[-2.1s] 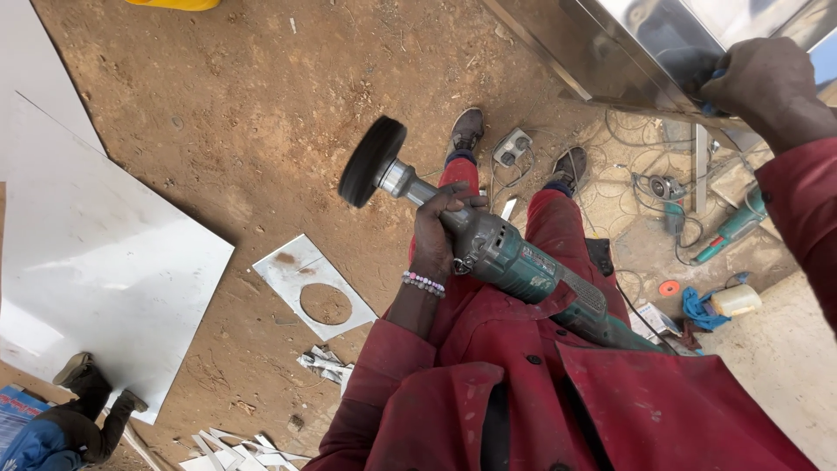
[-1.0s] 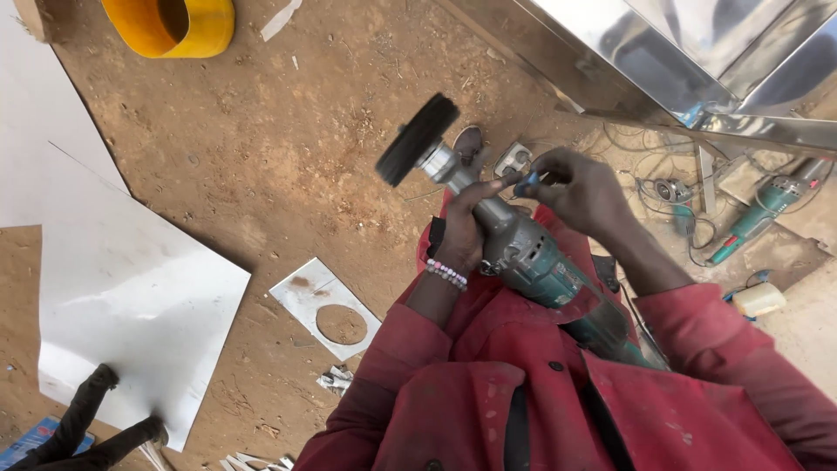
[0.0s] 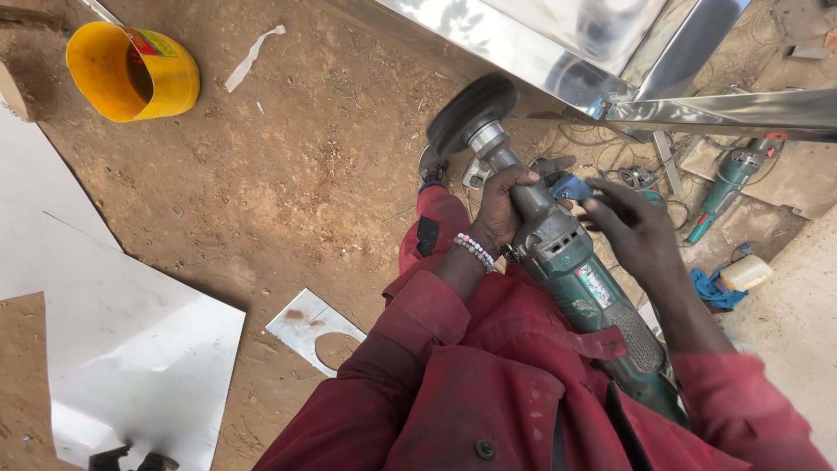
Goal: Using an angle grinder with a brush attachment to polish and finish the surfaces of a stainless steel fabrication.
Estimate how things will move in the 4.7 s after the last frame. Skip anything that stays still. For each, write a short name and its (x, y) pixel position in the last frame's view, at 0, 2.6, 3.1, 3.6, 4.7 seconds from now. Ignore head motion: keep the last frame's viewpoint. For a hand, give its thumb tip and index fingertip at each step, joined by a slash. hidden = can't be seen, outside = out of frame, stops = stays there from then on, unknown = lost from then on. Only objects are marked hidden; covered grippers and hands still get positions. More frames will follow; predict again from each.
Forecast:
green grinder with black polishing wheel: (560, 254) (664, 213) (672, 221) (658, 207) (616, 215)
left hand: (534, 177)/(572, 161) (642, 126)/(644, 136) (654, 135)/(652, 145) (664, 110)/(677, 120) (636, 133)/(585, 156)
right hand: (587, 204)/(586, 180) (805, 434)/(823, 427) (771, 436)/(791, 425) (673, 391)/(730, 423) (559, 382)/(571, 385)

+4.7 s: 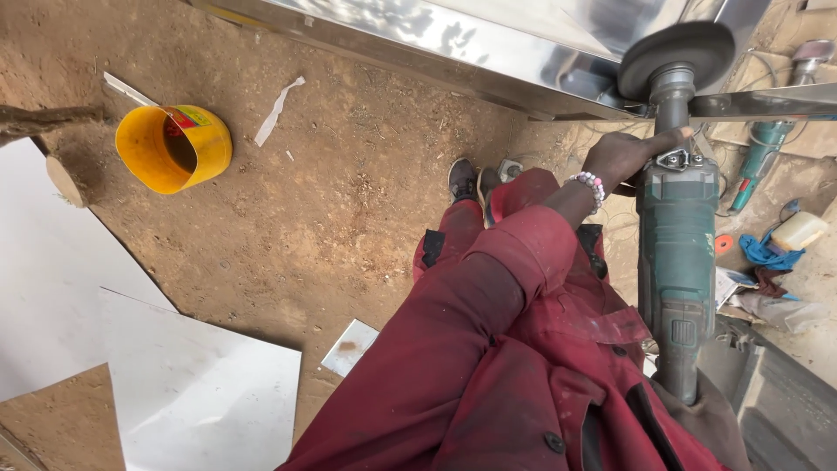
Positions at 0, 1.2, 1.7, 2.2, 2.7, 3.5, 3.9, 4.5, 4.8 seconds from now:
green grinder with black polishing wheel: (677, 209) (622, 222) (453, 158) (586, 208) (571, 209) (341, 115) (498, 179) (379, 118) (384, 130)
left hand: (690, 132)/(636, 159) (661, 144)/(620, 177) (482, 80)/(465, 105) (634, 131)/(598, 159) (615, 135)/(585, 159) (345, 29)/(345, 58) (526, 103)/(512, 131) (393, 28)/(394, 43) (398, 29)/(398, 59)
right hand: (649, 380)/(659, 380) (539, 370)/(556, 372) (412, 314)/(427, 331) (508, 346)/(524, 350) (500, 349)/(513, 362) (347, 275)/(368, 257) (442, 323)/(456, 331) (376, 272)/(395, 265) (380, 289)/(399, 298)

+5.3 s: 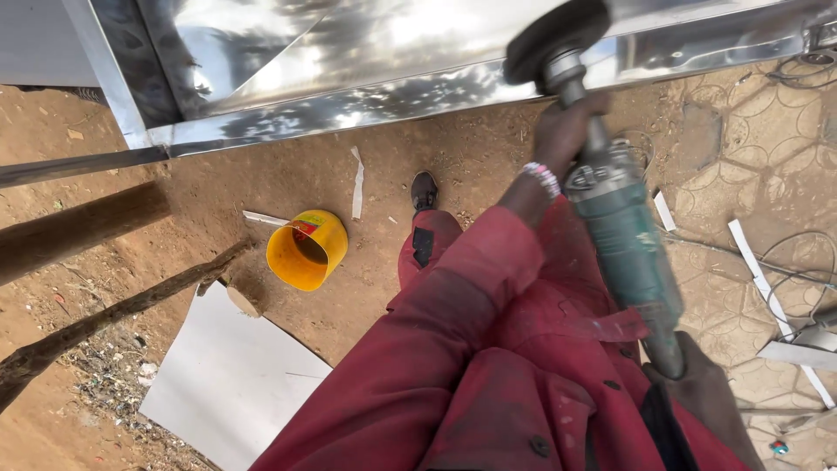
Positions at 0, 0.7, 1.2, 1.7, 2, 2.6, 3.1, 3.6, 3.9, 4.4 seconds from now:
green grinder with black polishing wheel: (609, 203) (717, 194) (552, 190) (401, 193) (535, 189) (677, 202) (806, 227) (757, 225) (696, 215) (683, 219)
left hand: (605, 104)/(595, 109) (745, 78)/(718, 102) (535, 99)/(531, 109) (351, 123)/(358, 130) (508, 94)/(505, 109) (700, 78)/(675, 106) (795, 116)/(767, 140) (738, 104)/(717, 121) (663, 94)/(647, 108) (645, 102)/(630, 118)
right hand: (636, 366)/(657, 363) (701, 365)/(716, 364) (604, 341)/(614, 331) (508, 292)/(506, 283) (584, 326)/(598, 313) (692, 368)/(711, 356) unknown

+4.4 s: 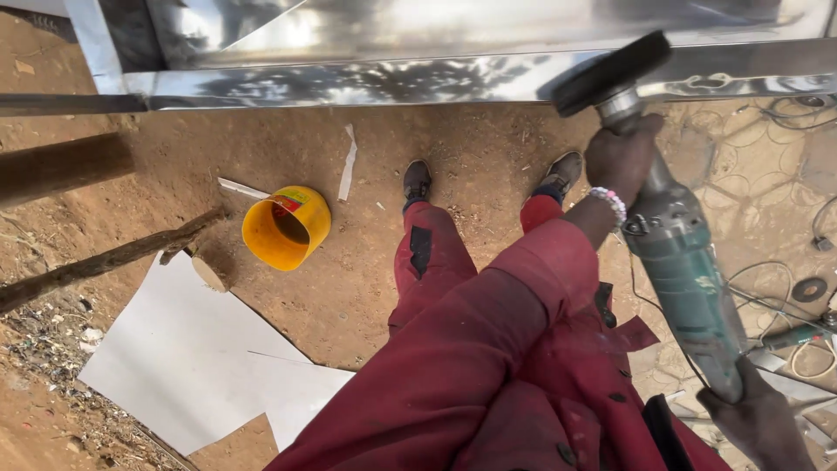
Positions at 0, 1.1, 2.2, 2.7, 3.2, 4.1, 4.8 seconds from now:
green grinder with black polishing wheel: (672, 242) (301, 170) (688, 241) (431, 189) (522, 192) (475, 203) (757, 228)
left hand: (661, 122)/(639, 135) (226, 99)/(233, 102) (719, 128)/(691, 130) (390, 100)/(391, 105) (498, 97)/(490, 104) (452, 105)/(443, 112) (827, 112)/(775, 126)
right hand: (705, 393)/(723, 370) (404, 258)/(404, 228) (674, 373)/(689, 367) (509, 308)/(515, 286) (567, 332)/(576, 316) (543, 333)/(539, 316) (680, 379)/(695, 382)

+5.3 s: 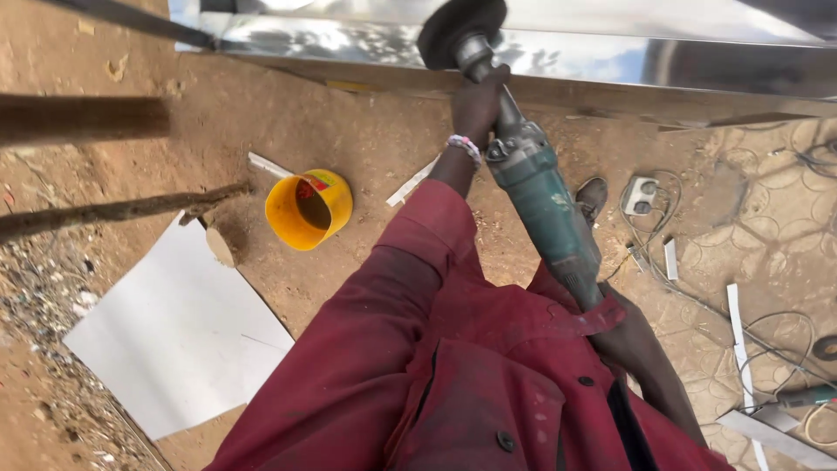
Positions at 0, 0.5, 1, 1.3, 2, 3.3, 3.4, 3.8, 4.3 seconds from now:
green grinder with black polishing wheel: (528, 170) (378, 130) (462, 150) (473, 170) (334, 138) (267, 109) (270, 105) (280, 125) (261, 135)
left hand: (509, 70)/(498, 82) (339, 54)/(342, 62) (420, 57)/(422, 69) (437, 72)/(440, 89) (312, 46)/(311, 63) (260, 43)/(266, 49) (262, 43)/(269, 49) (268, 43)/(281, 61) (262, 54)/(275, 65)
right hand: (581, 312)/(586, 314) (458, 258)/(467, 240) (523, 283)/(531, 262) (531, 310)/(537, 304) (358, 290)/(391, 255) (305, 275)/(308, 275) (306, 274)/(309, 266) (315, 264)/(313, 286) (236, 297)/(251, 290)

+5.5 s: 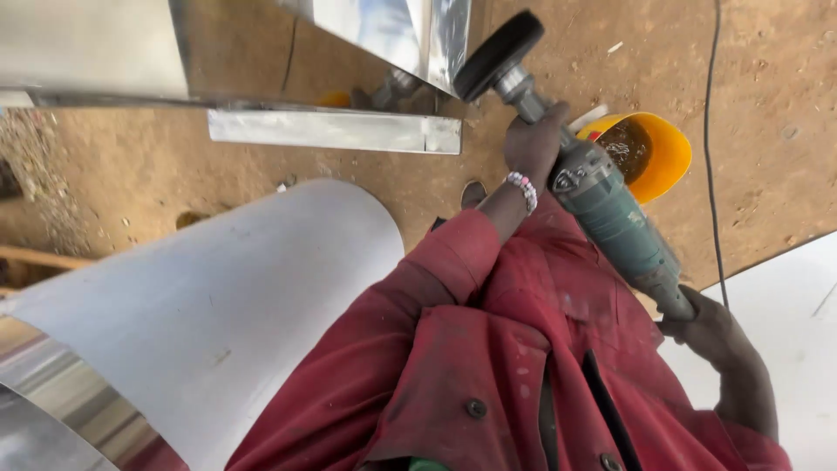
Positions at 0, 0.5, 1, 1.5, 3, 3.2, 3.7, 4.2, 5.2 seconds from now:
green grinder with black polishing wheel: (592, 190) (524, 247) (469, 238) (418, 250) (532, 290) (558, 277) (578, 192) (617, 14) outside
left hand: (564, 111)/(560, 126) (493, 189)/(488, 196) (446, 179)/(435, 179) (395, 181)/(390, 186) (501, 216)/(491, 214) (534, 200)/(525, 207) (555, 84)/(551, 99) outside outside
right hand: (667, 325)/(664, 312) (603, 359)/(610, 337) (525, 351)/(537, 329) (467, 350)/(486, 326) (620, 284)/(612, 280) (582, 282)/(580, 280) (655, 281)/(631, 299) outside/(829, 156) outside

